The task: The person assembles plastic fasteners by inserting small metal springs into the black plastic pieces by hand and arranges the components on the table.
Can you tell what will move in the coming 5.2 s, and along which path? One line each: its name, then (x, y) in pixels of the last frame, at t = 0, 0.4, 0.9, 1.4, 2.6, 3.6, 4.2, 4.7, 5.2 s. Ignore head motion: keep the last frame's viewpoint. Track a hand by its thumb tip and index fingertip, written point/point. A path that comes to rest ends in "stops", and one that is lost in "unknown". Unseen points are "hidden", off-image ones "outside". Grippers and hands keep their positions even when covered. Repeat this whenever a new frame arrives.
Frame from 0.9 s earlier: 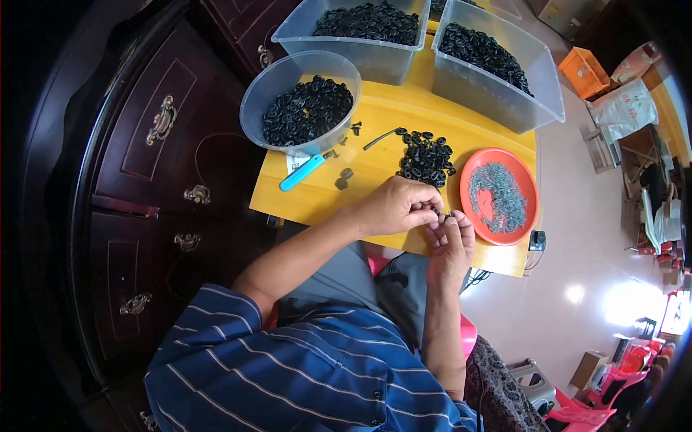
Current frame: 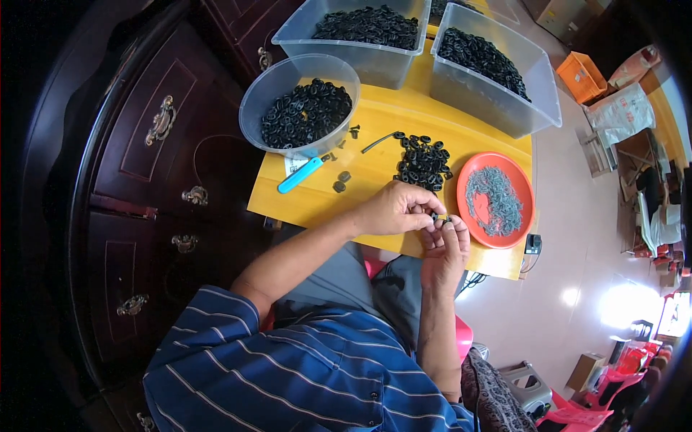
black oval plastic fastener housing: (435, 217) (436, 214) (437, 209) (433, 206) (430, 208) (428, 216) (432, 214) (430, 213) (421, 212)
left hand: (428, 217)/(436, 215) (429, 209)/(432, 208) (431, 207)/(438, 207) (426, 208)/(438, 203) (426, 212)/(440, 204) (422, 220)/(437, 214) (427, 222)/(433, 207) (426, 218)/(432, 208) (419, 220)/(422, 210)
right hand: (449, 225)/(451, 218) (447, 224)/(450, 218) (443, 219)/(445, 214) (443, 221)/(445, 216) (440, 221)/(440, 216) (437, 220)/(430, 218) (444, 216)/(437, 213) (442, 215)/(435, 215) (434, 215)/(425, 218)

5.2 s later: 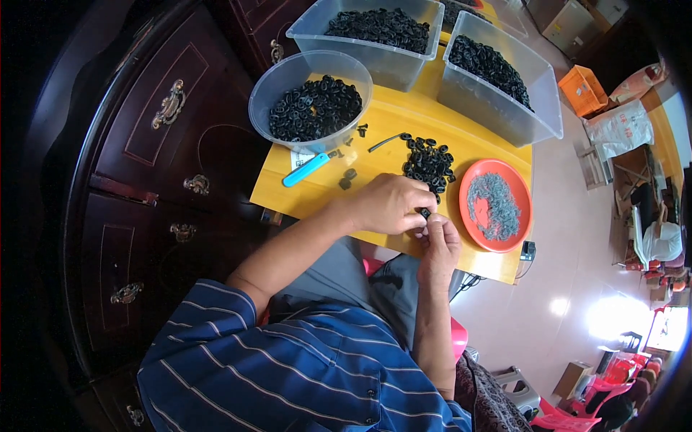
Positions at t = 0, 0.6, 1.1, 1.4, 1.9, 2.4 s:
left hand: (423, 220)/(426, 211) (386, 186)/(389, 178) (402, 193)/(400, 193) (404, 193)/(398, 192) (404, 193)/(398, 192) (428, 205)/(430, 195)
right hand: (437, 217)/(428, 219) (449, 214)/(451, 211) (486, 210)/(489, 212) (486, 207)/(488, 212) (487, 208)/(490, 215) (485, 201)/(478, 208)

